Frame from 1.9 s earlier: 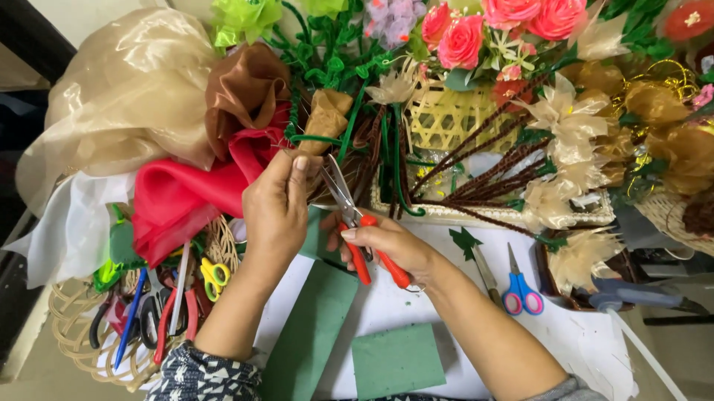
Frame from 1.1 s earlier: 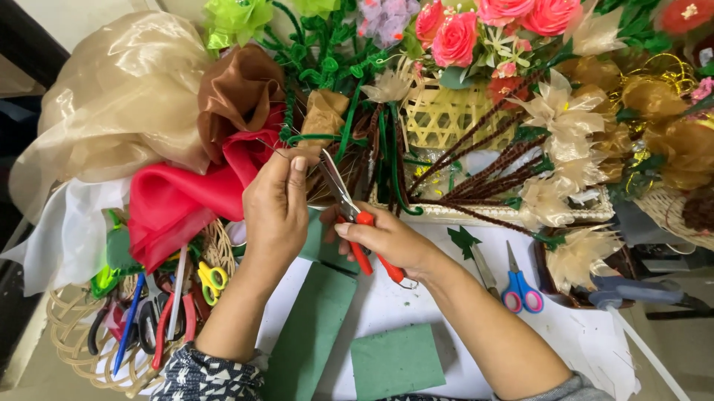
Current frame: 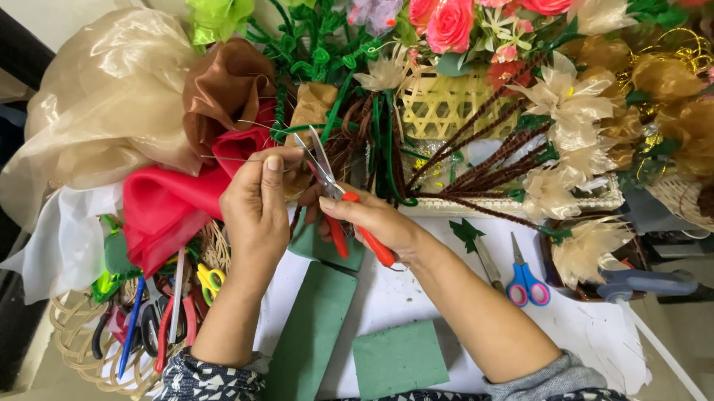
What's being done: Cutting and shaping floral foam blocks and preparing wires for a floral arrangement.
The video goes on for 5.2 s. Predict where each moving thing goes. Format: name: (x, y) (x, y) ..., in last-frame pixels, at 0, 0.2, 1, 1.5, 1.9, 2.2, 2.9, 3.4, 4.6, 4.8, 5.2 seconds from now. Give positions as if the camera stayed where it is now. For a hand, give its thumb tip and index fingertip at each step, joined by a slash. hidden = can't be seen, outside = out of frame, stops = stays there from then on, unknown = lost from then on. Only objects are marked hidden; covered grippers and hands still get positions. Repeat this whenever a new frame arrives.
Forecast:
red-handled snips: (339, 198) (339, 194) (352, 221) (373, 227) (391, 236) (408, 248) (424, 254) (429, 251) (435, 254) stops
thin silver wire: (269, 162) (266, 159) (209, 150) (181, 180) (180, 176) (180, 171) (178, 158) (253, 119) (271, 124) (276, 119) (223, 129)
left hand: (270, 153)/(299, 154) (263, 153)/(298, 158) (197, 146)/(238, 149) (68, 178)/(110, 167) outside/(40, 185) (6, 241)/(65, 199) (197, 152)/(239, 119) (264, 121)/(291, 99) (276, 120)/(309, 116) (280, 120)/(299, 113) (221, 132)/(253, 128)
right hand: (322, 202)/(308, 198) (323, 201)/(308, 197) (339, 228)/(320, 215) (362, 236)/(338, 225) (381, 248)/(362, 231) (398, 261)/(379, 235) (411, 265)/(392, 239) (415, 262)/(398, 234) (420, 263)/(406, 233) stops

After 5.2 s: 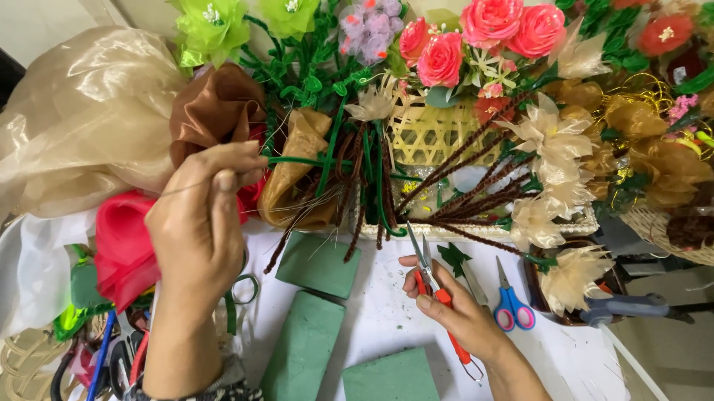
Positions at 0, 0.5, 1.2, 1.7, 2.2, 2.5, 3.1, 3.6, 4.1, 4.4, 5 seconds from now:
red-handled snips: (432, 285) (429, 287) (429, 289) (423, 289) (404, 288) (405, 278) (400, 260) (363, 203) (343, 203) (365, 209) (383, 211)
thin silver wire: (231, 173) (257, 181) (275, 132) (272, 158) (239, 182) (235, 190) (224, 210) (224, 210) (224, 210) (224, 210) (187, 228)
bunch of brown pipe cleaners: (334, 188) (334, 188) (334, 188) (334, 188) (334, 188) (334, 188) (334, 188) (334, 188) (319, 205) (341, 205) (340, 205)
left hand: (223, 169)/(254, 163) (255, 179)/(283, 169) (287, 137)/(311, 123) (266, 161)/(287, 152) (257, 190)/(235, 206) (287, 262)/(281, 268) (321, 223)/(329, 203) (284, 192)/(290, 177) (292, 194)/(286, 170) (279, 183)/(282, 169) (248, 188)/(237, 170)
right hand: (417, 297)/(403, 262) (414, 298)/(400, 265) (413, 300)/(400, 264) (406, 300)/(394, 264) (387, 300)/(376, 268) (395, 288)/(378, 264) (391, 266)/(371, 246) (344, 218)/(336, 197) (329, 232)/(328, 211) (353, 233)/(351, 215) (365, 231)/(358, 208)

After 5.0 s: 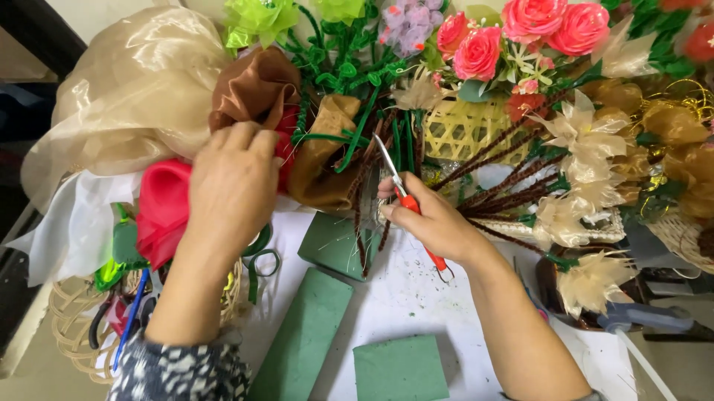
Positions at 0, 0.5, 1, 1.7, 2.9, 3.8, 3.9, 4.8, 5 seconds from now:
red-handled snips: (406, 197) (434, 229) (447, 264) (466, 344) (450, 321) (465, 298) (464, 298) stops
thin silver wire: (230, 188) (202, 200) (257, 166) (348, 286) (376, 312) (364, 316) stops
long green foam block: (303, 340) (303, 340) (303, 340) (303, 340) (303, 340) (302, 358) (301, 359) (296, 343) (295, 343)
left hand: (279, 164)/(271, 146) (267, 136)/(259, 139) (200, 210)/(206, 208) (293, 318)/(302, 309) (329, 343)/(340, 323) (324, 322)/(320, 287) (322, 322)/(322, 293) (334, 347)/(317, 289) (345, 354)/(318, 291)
right hand: (387, 214)/(382, 193) (413, 246)/(405, 212) (426, 277)/(418, 247) (445, 353)/(436, 320) (434, 330)/(421, 314) (450, 300)/(438, 295) (448, 301)/(437, 295) (441, 303)/(430, 295) (443, 303)/(432, 295)

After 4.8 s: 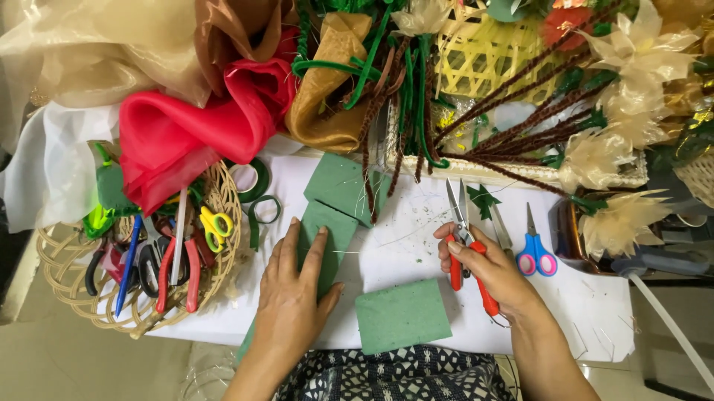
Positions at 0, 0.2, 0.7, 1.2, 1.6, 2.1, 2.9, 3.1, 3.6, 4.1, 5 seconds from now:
red-handled snips: (466, 238) (469, 239) (472, 247) (462, 252) (459, 252) (463, 251) (461, 260) (462, 260) (467, 265) (463, 275) (473, 262)
thin silver wire: (374, 247) (374, 247) (374, 247) (377, 251) (379, 257) (384, 257) (395, 254) (391, 253) (390, 255) (389, 260) (382, 245)
left hand: (340, 287)/(322, 229) (352, 293)/(324, 230) (401, 294)/(390, 245) (366, 253)/(382, 244) (366, 256)/(381, 253) (369, 257)/(384, 254) (362, 262)/(383, 260) (359, 260)/(379, 258) (368, 262)/(387, 259) (384, 258)/(403, 256) (357, 252)/(379, 247)
right hand: (451, 243)/(438, 236) (452, 244)/(440, 236) (454, 253)/(442, 240) (446, 263)/(434, 251) (445, 267)/(434, 240) (448, 263)/(436, 247) (449, 276)/(430, 253) (451, 276)/(433, 249) (458, 281)/(440, 257) (460, 298)/(470, 257) (466, 274)/(478, 245)

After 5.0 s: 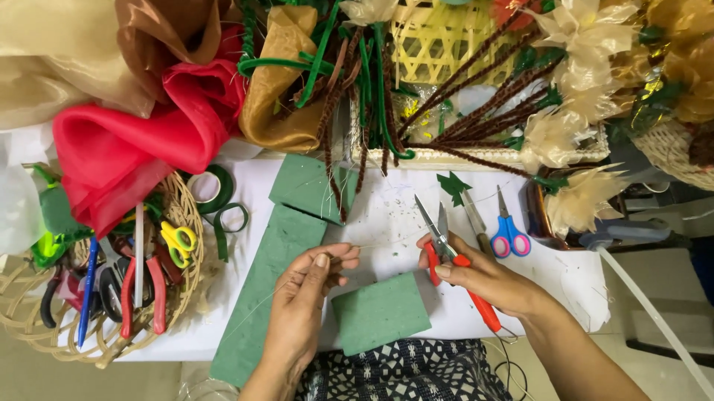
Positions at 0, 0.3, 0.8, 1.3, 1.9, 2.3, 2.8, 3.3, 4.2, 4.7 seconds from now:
red-handled snips: (446, 253) (435, 259) (417, 260) (408, 271) (390, 280) (413, 287) (377, 274) (381, 258) (338, 228) (320, 239)
thin silver wire: (338, 252) (342, 243) (355, 248) (342, 260) (342, 271) (384, 272) (331, 271) (323, 252) (298, 210) (285, 215)
left hand: (325, 257)/(348, 249) (333, 250)/(352, 237) (351, 248)/(375, 239) (333, 258)/(361, 256) (323, 279)/(350, 274) (379, 270)/(397, 263) (312, 278)/(343, 263) (301, 265)/(339, 252) (279, 208)/(302, 194) (268, 205)/(285, 159)
right hand: (439, 266)/(451, 235) (427, 281)/(410, 248) (408, 279)/(399, 251) (400, 290)/(382, 269) (384, 304)/(361, 274) (404, 298)/(380, 291) (364, 309)/(343, 252) (371, 292)/(343, 259) (328, 258)/(329, 253) (315, 275)/(304, 274)

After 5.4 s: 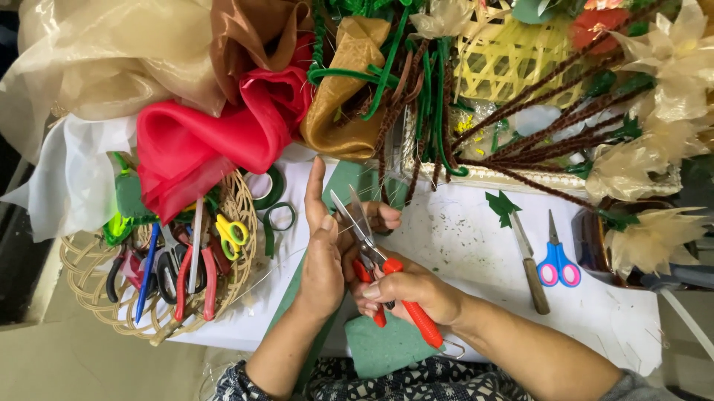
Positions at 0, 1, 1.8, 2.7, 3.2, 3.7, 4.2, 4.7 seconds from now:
red-handled snips: (375, 258) (490, 302) (461, 254) (466, 257) (466, 257) (461, 253) (463, 257) (499, 262)
thin silver wire: (344, 229) (347, 270) (353, 265) (370, 273) (437, 277) (416, 276) (407, 276) (404, 275)
left hand: (330, 217)/(322, 164) (321, 253)/(358, 201) (344, 250)/(383, 224) (364, 279)/(385, 252) (428, 287)/(431, 298) (412, 285)/(437, 288) (409, 281)/(429, 289) (414, 270)/(432, 285)
right hand: (367, 289)/(365, 285) (472, 325)/(466, 293) (429, 267)/(460, 220) (523, 235)/(511, 240) (482, 247)/(466, 249) (435, 295)/(481, 235) (452, 291)/(485, 238) (495, 290)/(508, 243)

